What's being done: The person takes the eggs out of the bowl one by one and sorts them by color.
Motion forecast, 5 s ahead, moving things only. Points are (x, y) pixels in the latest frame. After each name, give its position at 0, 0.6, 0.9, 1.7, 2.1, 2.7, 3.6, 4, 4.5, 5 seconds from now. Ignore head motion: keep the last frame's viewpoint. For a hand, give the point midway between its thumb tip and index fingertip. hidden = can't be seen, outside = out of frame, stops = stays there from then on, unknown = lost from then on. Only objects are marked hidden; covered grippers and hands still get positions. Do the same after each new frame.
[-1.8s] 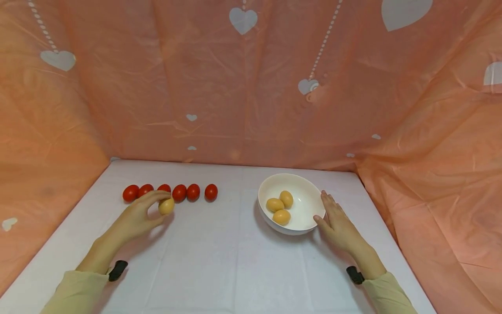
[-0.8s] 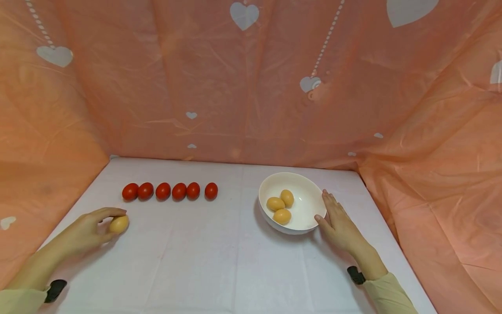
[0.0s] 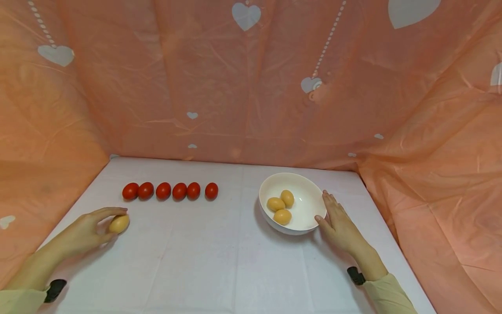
left hand: (120, 226) (141, 208) (163, 201) (234, 188) (259, 189) (283, 193) (289, 200) (292, 203) (294, 202) (296, 199)

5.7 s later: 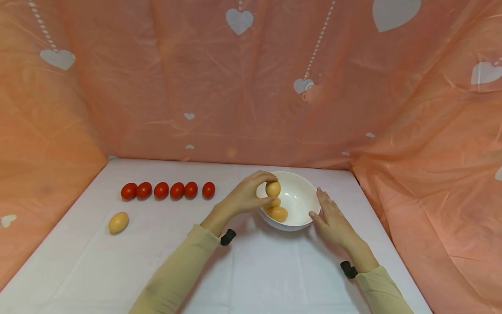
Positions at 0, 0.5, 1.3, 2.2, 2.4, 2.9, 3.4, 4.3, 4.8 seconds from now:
yellow egg: (273, 188) (246, 189) (200, 197) (154, 214) (145, 218) (137, 222) stops
left hand: (272, 191) (245, 191) (199, 198) (154, 215) (146, 220) (137, 224) (135, 226) (149, 216) (187, 206)

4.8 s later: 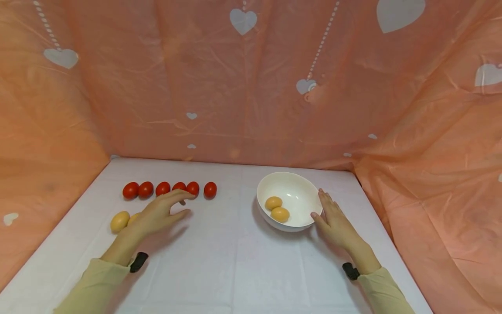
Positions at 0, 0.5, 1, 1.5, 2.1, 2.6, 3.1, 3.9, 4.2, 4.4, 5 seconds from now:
yellow egg: (280, 215) (280, 215) (280, 215) (280, 215) (284, 215) (286, 214) (290, 209) (281, 198) (265, 197) (249, 197) (204, 203)
left hand: (189, 206) (232, 199) (263, 199) (280, 208) (285, 215) (287, 215) (288, 210) (280, 201) (263, 200) (248, 200) (203, 205)

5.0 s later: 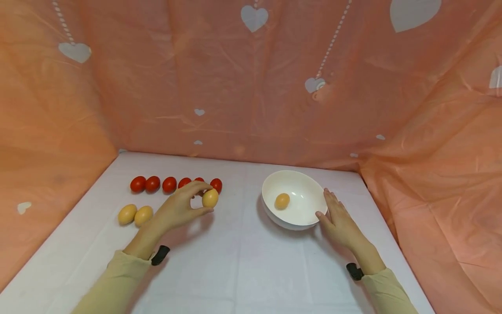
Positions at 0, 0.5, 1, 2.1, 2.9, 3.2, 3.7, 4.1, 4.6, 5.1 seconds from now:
yellow egg: (210, 199) (180, 204) (162, 212) stops
left hand: (209, 201) (179, 206) (161, 214) (159, 219) (186, 202) (211, 197) (246, 192) (269, 191) (285, 195) (285, 201)

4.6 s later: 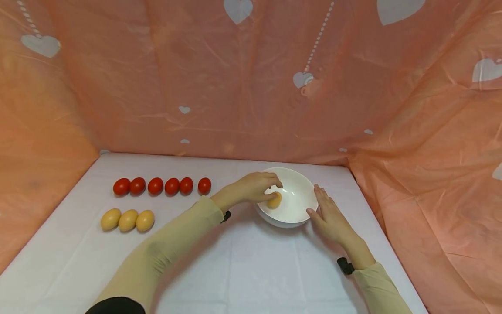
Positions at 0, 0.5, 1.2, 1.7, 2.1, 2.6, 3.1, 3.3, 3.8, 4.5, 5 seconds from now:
yellow egg: (275, 201) (276, 199) (277, 198) (279, 196) (276, 193) (260, 190) (234, 199) (224, 203) (197, 211) (170, 219) (164, 221)
left hand: (275, 193) (275, 199) (276, 200) (279, 198) (276, 195) (259, 192) (234, 201) (224, 205) (197, 212) (170, 220) (165, 223)

